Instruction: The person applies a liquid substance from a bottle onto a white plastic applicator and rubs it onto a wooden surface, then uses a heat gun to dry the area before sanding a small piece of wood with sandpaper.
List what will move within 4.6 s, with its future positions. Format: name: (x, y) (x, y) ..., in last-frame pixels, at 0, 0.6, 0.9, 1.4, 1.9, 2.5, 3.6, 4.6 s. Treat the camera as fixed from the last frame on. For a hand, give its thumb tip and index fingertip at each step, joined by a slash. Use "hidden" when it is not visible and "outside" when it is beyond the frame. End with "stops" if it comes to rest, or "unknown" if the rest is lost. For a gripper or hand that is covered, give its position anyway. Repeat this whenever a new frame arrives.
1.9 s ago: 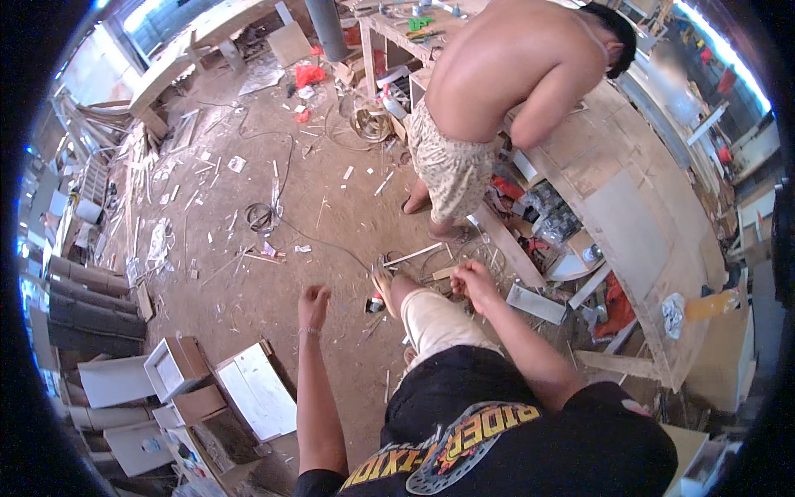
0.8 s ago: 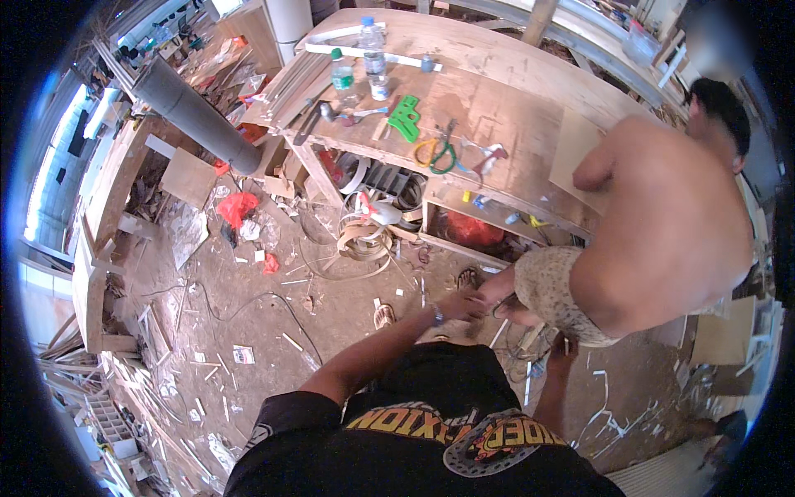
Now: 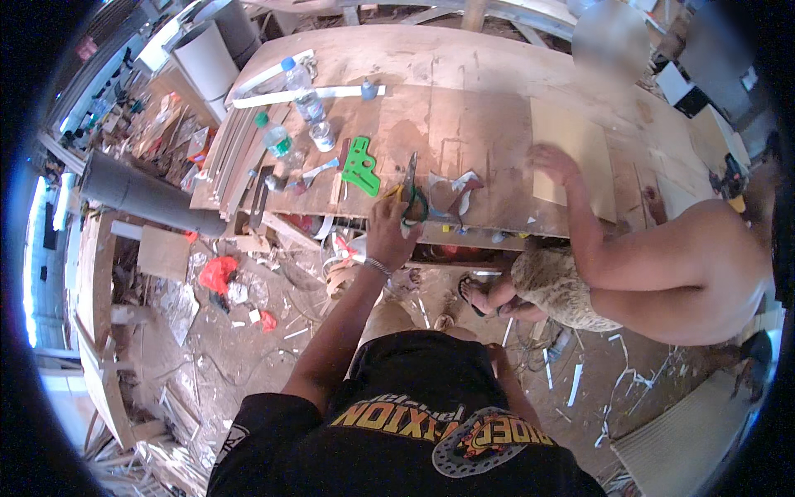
scissors with yellow and green handles: (410, 196) (397, 180) (414, 270) (503, 428) (475, 436) (449, 442) hidden outside
left hand: (419, 228)/(409, 204) (386, 189)/(394, 197) (388, 270)/(393, 283) (495, 412)/(490, 418) (462, 323)/(450, 315) (463, 172)/(459, 150) (522, 469)/(515, 466) (578, 471)/(579, 465)
right hand: (483, 349)/(483, 349) (458, 338)/(455, 336) (437, 323)/(439, 310) (502, 426)/(500, 417) (482, 453)/(479, 453) (452, 438)/(443, 439) (414, 466)/(414, 464) outside

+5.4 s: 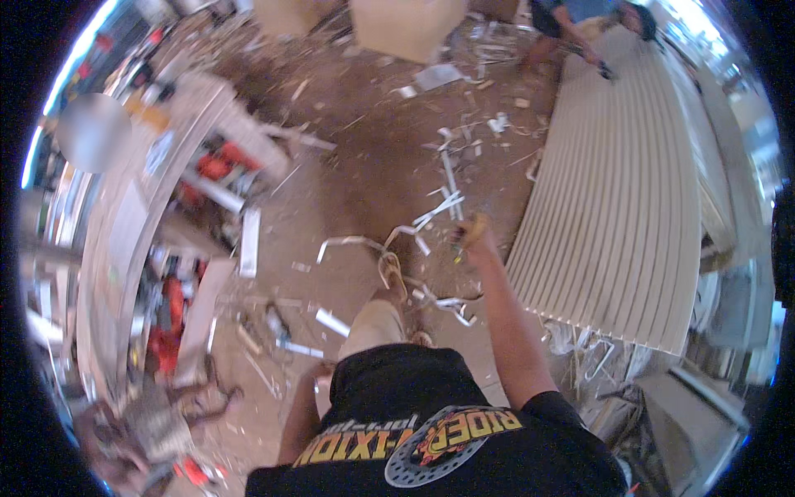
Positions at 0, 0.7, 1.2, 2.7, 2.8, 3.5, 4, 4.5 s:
scissors with yellow and green handles: (465, 234) (506, 223) (474, 28) (543, 10) (549, 12) (590, 12) (596, 6) (610, 5)
left hand: (338, 371)/(338, 365) (380, 44)/(382, 46) outside outside outside outside outside outside
right hand: (461, 228)/(463, 227) (507, 213)/(510, 218) (473, 27)/(477, 27) (539, 7)/(542, 10) (546, 10)/(550, 12) (588, 11)/(589, 12) (595, 4)/(595, 6) (609, 4)/(610, 6)

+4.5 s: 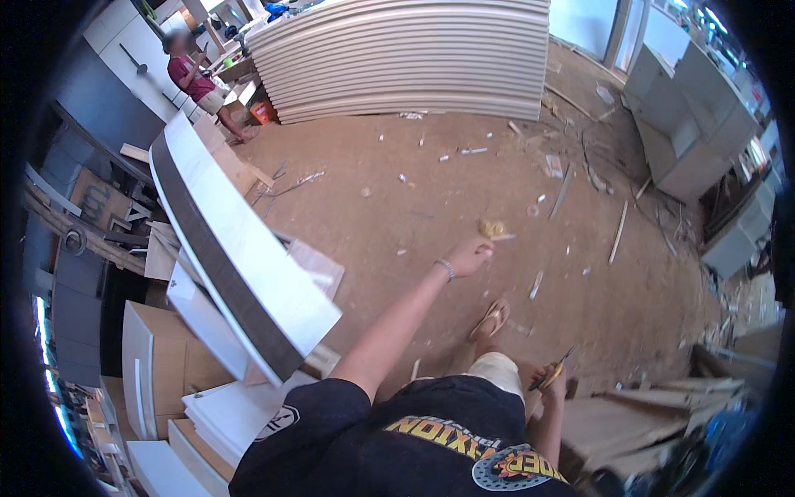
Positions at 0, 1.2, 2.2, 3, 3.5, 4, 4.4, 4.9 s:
scissors with yellow and green handles: (551, 373) hidden hidden (559, 18) (544, 10) outside outside outside
left hand: (486, 258)/(488, 255) (576, 72)/(575, 75) (562, 12)/(559, 13) outside outside stops
right hand: (548, 365)/(552, 364) (633, 141)/(630, 145) (602, 61)/(602, 64) (557, 16)/(556, 19) (543, 9)/(542, 12) outside/(520, 1) outside outside

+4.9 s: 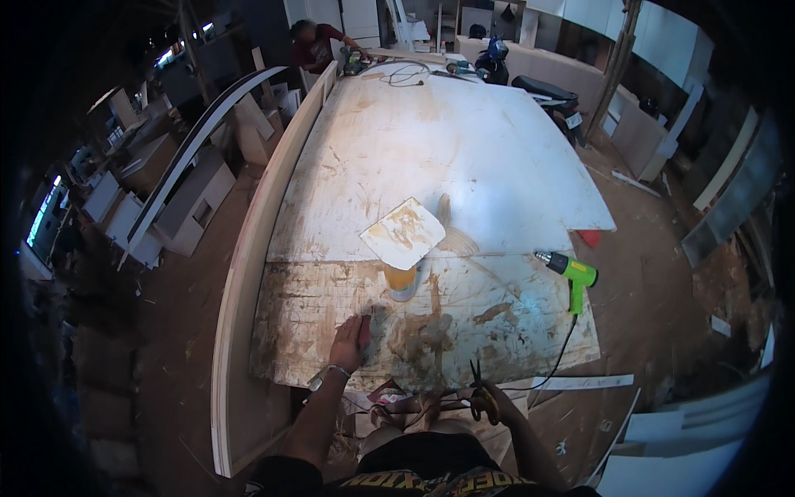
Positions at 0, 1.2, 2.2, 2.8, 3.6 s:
scissors with yellow and green handles: (481, 395) (465, 405) (409, 374) (373, 399) (360, 385)
angle grinder with sandpaper disc: (340, 359) (344, 367) (315, 385) (316, 402) hidden
left hand: (365, 342)/(358, 317) (347, 342)/(345, 327) (297, 323)/(319, 326) (287, 344)/(320, 347) unknown
right hand: (472, 400)/(473, 388) (454, 412)/(457, 395) (391, 387)/(395, 368) (353, 405)/(367, 389) (343, 388)/(357, 383)

